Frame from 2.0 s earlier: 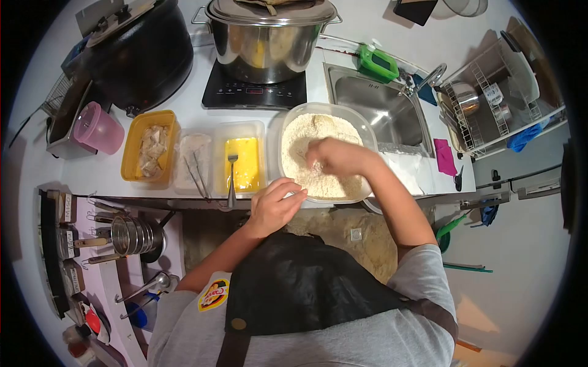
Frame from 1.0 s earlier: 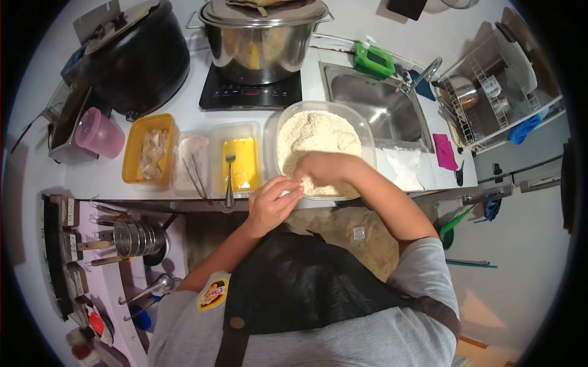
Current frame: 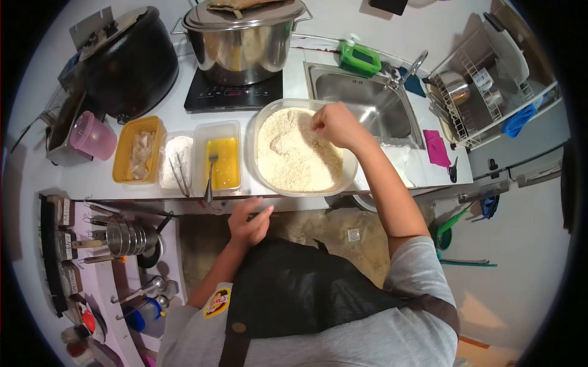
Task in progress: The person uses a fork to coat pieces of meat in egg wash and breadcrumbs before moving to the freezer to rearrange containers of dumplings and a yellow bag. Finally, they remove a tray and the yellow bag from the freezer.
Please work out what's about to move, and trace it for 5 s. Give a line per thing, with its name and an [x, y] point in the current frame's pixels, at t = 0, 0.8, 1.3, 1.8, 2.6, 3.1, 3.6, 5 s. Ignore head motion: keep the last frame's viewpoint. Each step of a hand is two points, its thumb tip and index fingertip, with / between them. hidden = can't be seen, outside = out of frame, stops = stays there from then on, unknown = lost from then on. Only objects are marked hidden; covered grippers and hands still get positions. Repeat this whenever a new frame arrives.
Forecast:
freezer door: hidden hidden [532, 159] [532, 159] [542, 214] [541, 206] [548, 198] [548, 198]
black bowl of dumplings: hidden hidden hidden hidden [544, 119] [544, 119] [544, 122] [549, 130]
left hand: [264, 210]/[272, 204] [222, 262]/[221, 260] [338, 244]/[336, 239] [519, 195]/[525, 191] [522, 247]/[523, 247] [544, 158]/[543, 156] [544, 123]/[547, 120] [552, 129]/[555, 127]
right hand: [319, 126]/[316, 125] [315, 119]/[315, 116] [433, 224]/[432, 220] [427, 286]/[435, 282] [538, 234]/[536, 228] [529, 267]/[528, 264] [540, 200]/[541, 198] [527, 148]/[531, 144]

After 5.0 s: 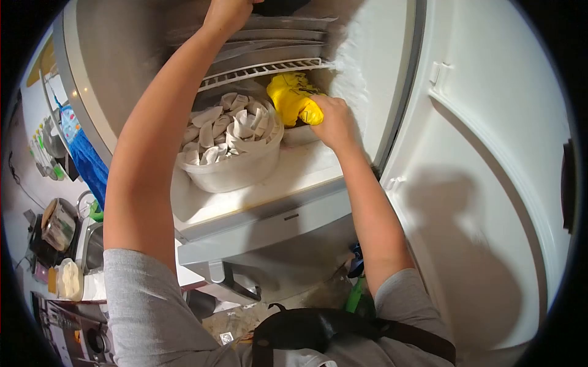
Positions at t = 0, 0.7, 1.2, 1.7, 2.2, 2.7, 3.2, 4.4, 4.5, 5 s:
black bowl of dumplings: [278, 6] [272, 3] [272, 5] [265, 10] [257, 13] [240, 32] [252, 49] [270, 187] [259, 195] [187, 262]
left hand: outside outside outside outside [219, 5]/outside [202, 28]/[199, 12] [218, 59]/[204, 43] [222, 224]/[232, 219] [212, 236]/[221, 228] [172, 301]/[167, 304]
right hand: [314, 116]/[313, 95] [310, 117]/[317, 95] [292, 38]/[300, 18] [300, 24]/[297, 21] [293, 30]/[289, 17] [313, 98]/[325, 69] [303, 94]/[333, 75] [261, 107]/[229, 68] [302, 107]/[301, 61] [310, 119]/[313, 97]

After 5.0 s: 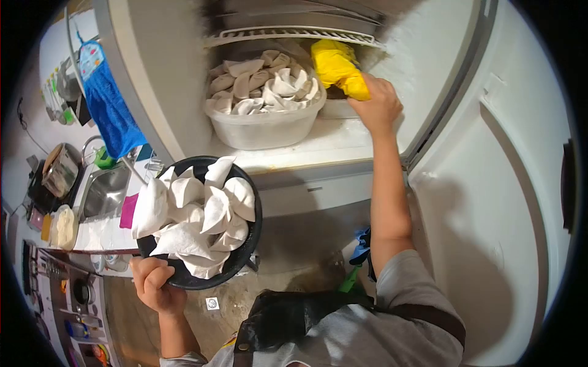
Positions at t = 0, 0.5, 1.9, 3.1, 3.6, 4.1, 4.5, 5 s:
black bowl of dumplings: [198, 220] [135, 242] [114, 232] [69, 266] [63, 289] [82, 267] [171, 245] [388, 111]
yellow plastic bag: [340, 69] [339, 75] [366, 76] [177, 280] [168, 238] [164, 222] stops
left hand: [174, 264]/[168, 267] [122, 283]/[117, 282] [101, 277]/[100, 273] [71, 306]/[67, 301] [67, 324]/[62, 319] [78, 307]/[72, 305] [141, 299]/[117, 285] [348, 140]/[364, 131]
right hand: [355, 94]/[363, 72] [350, 76]/[362, 71] [405, 86]/[394, 85] [244, 303]/[221, 277] [185, 252]/[194, 247] [163, 237]/[185, 230] [197, 311]/[188, 282] [384, 195]/[421, 164]

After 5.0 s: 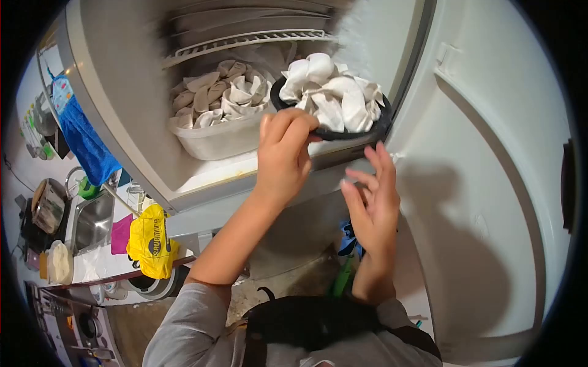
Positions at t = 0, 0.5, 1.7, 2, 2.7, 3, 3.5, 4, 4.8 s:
black bowl of dumplings: [331, 99] [319, 72] [301, 68] stops
metal tray with plastic-covered food: [248, 14] [248, 14] [248, 14] [248, 14] [248, 14] [229, 4] outside [265, 13] [266, 121]
left hand: [301, 134]/[313, 123] [314, 96]/[322, 85] [312, 88]/[312, 80] [312, 90]/[315, 81] [287, 235]/[264, 242] [191, 245]/[181, 256] [185, 30]/[198, 41] [101, 8]/outside [163, 181]/[189, 142]
right hand: [346, 181]/[380, 145] [352, 82]/[354, 84] [331, 72]/[327, 77] [331, 74]/[327, 78] outside outside outside outside [296, 112]/[306, 127]

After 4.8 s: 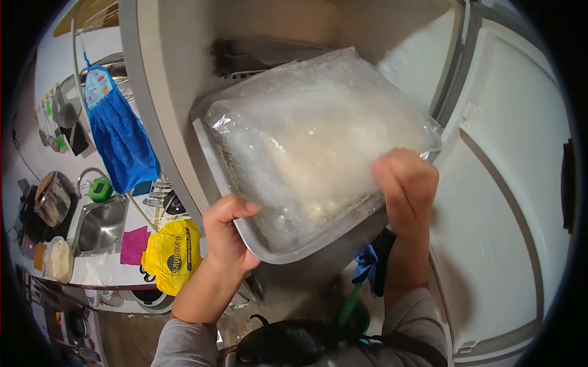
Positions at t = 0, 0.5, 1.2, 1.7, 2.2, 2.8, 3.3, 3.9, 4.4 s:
metal tray with plastic-covered food: [312, 156] [318, 151] [332, 8] [334, 10] [334, 8] [333, 13] [297, 13] [307, 12] [312, 11]
metal tray: [280, 49] [280, 49] [280, 49] [301, 53] [302, 46] [298, 38] [294, 39] [300, 23] [305, 24]
left hand: [246, 206]/[269, 172] [224, 178]/[256, 145] [319, 72]/[298, 41] [297, 49]/[287, 44] [295, 40]/[286, 26] [293, 27]/[293, 21] [292, 28]/[298, 24] [294, 2]/outside [299, 35]/[300, 4]
right hand: [386, 165]/[383, 175] [365, 182]/[382, 165] [347, 2]/outside [349, 1]/outside [348, 2]/outside [342, 1]/outside [299, 19]/[300, 0] [322, 61]/[316, 53] [317, 59]/[320, 47]

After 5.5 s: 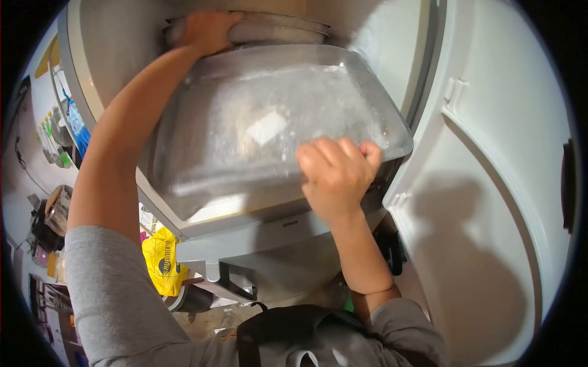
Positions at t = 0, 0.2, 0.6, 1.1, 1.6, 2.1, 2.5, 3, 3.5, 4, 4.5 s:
yellow plastic bag: [164, 261] [164, 261] [164, 261] [164, 261] [164, 261] [164, 261] [164, 261] [164, 261] [164, 261] [164, 261] [130, 272]
metal tray with plastic-covered food: [257, 20] [256, 31] [264, 46] [245, 51] stops
metal tray: [257, 34] [256, 45] [265, 60] [247, 65] stops
frosty metal tray with plastic liner: [280, 124] [275, 162] [266, 210] [260, 276] [196, 334] [186, 360] outside [105, 301] [101, 273] [96, 272] [96, 272]
left hand: [229, 45]/[235, 19] [229, 51]/[235, 27] [238, 57]/[236, 46] [135, 186]/[144, 167] [155, 349]/[176, 328] outside outside [108, 336]/[109, 327] [102, 295]/[105, 289] [140, 278]/[143, 275] [159, 262]/[162, 262]
right hand: [311, 152]/[312, 167] [310, 198]/[313, 211] [315, 253]/[314, 257] [322, 325]/[318, 329] outside outside outside [263, 361]/[267, 346] outside [206, 313]/[205, 305] [173, 262]/[176, 260]

